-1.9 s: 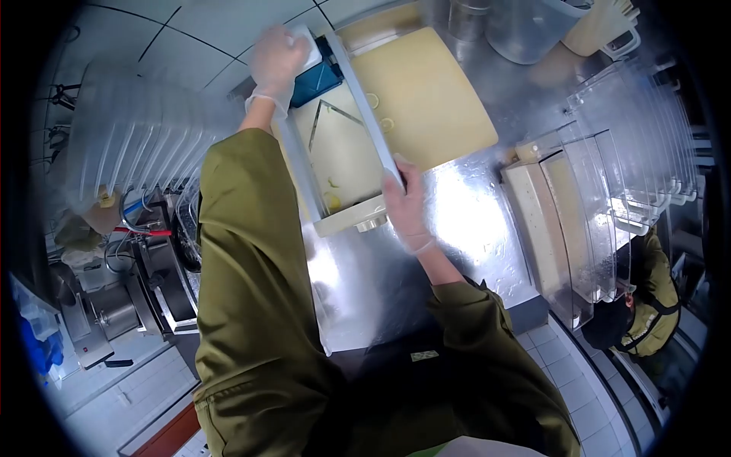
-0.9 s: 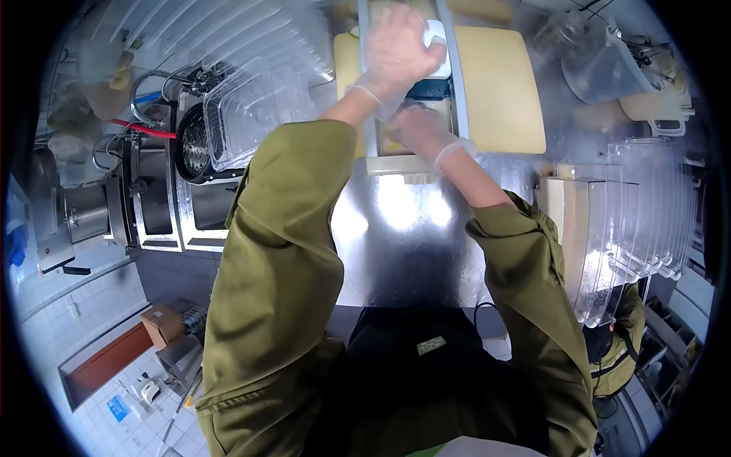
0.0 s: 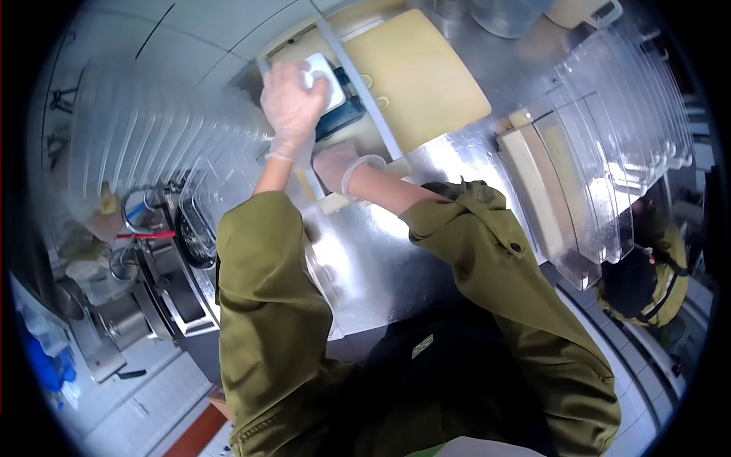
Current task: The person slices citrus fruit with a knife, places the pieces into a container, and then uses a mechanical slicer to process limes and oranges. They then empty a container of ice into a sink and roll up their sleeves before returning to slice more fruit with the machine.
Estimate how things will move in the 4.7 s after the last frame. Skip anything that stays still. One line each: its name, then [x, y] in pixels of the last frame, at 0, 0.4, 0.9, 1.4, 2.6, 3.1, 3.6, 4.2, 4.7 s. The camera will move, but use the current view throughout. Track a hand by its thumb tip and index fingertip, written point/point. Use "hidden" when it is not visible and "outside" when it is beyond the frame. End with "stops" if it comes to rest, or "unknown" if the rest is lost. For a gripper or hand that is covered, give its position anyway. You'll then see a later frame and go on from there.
white slicer pusher block: [320, 85] [322, 83] [309, 86] [311, 138] [287, 80] stops
teal slicer carriage: [337, 107] [337, 105] [329, 110] [334, 155] [326, 157] stops
small lemon end piece: hidden hidden hidden hidden [172, 302] [205, 319] [205, 319] hidden hidden
left hand: [319, 78]/[307, 70] [319, 78]/[308, 69] [319, 99]/[288, 73] [302, 181]/[287, 169] [145, 294]/[157, 260] unknown
right hand: [327, 171]/[327, 172] [352, 165]/[353, 167] [378, 86]/[375, 73] [302, 146]/[306, 113] [236, 252]/[219, 234] [244, 451]/[237, 436] [235, 400]/[234, 401] [198, 337]/[202, 333] [157, 313]/[160, 308]

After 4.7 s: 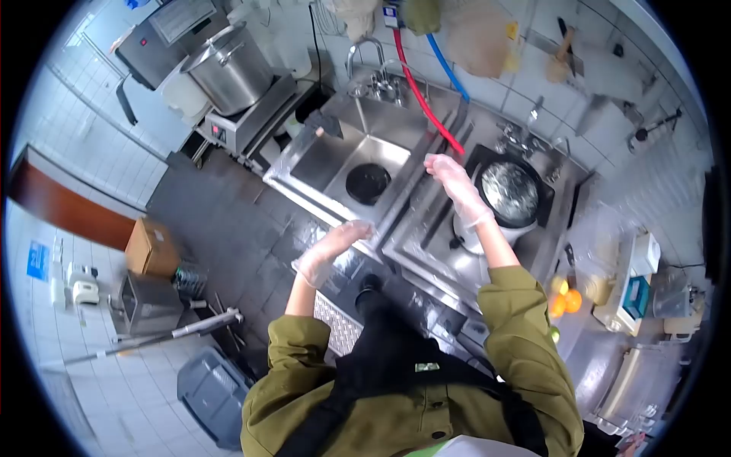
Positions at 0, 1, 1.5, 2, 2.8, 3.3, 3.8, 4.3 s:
left hand: [364, 228]/[372, 227] [359, 112]/[365, 116] [339, 114]/[350, 122] [335, 136]/[337, 141] [331, 50]/[345, 55] outside outside [327, 88]/[323, 88]
right hand: [436, 161]/[427, 161] [359, 107]/[356, 112] [405, 95]/[411, 95] [376, 130]/[376, 132] [255, 155]/[246, 146] [264, 123]/[270, 124] [223, 188]/[230, 184] [208, 141]/[218, 123]

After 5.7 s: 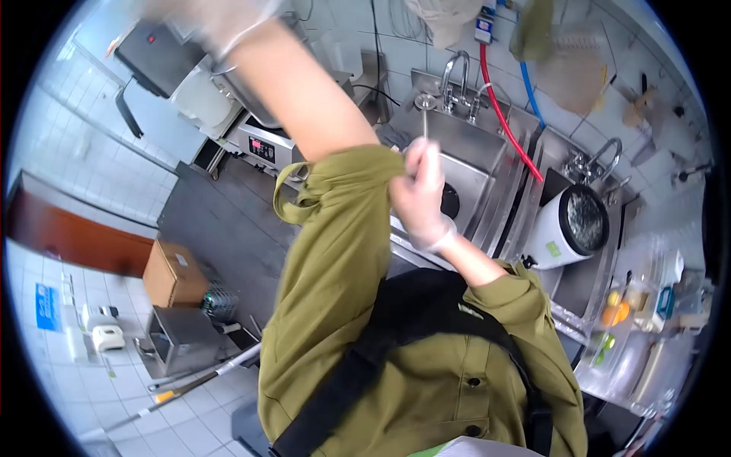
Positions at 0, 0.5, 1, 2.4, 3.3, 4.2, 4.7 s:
left hand: outside outside outside [549, 251]/[561, 251] [527, 253]/[542, 249] [543, 288]/[532, 297] unknown
right hand: [394, 159]/[411, 152] [366, 193]/[372, 158] [369, 201]/[375, 167] [524, 88]/[514, 89] outside/[445, 0] [208, 256]/[195, 264] unknown

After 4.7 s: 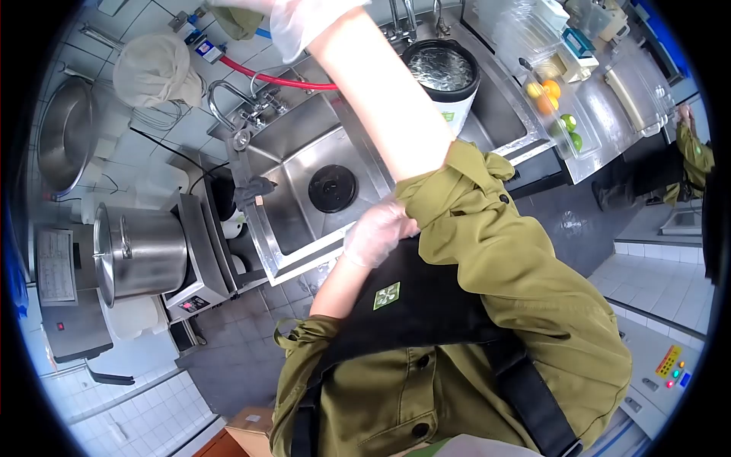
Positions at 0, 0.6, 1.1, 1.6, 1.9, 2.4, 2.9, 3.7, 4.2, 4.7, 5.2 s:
trimmed green lime: [568, 122] [568, 122] [568, 122] [568, 122] [564, 126] [584, 65] [580, 49] [573, 47] stops
trimmed green lime: [556, 128] [556, 128] [556, 128] [556, 128] [556, 128] [556, 128] [556, 128] [556, 128] [573, 110] [571, 44] [572, 42]

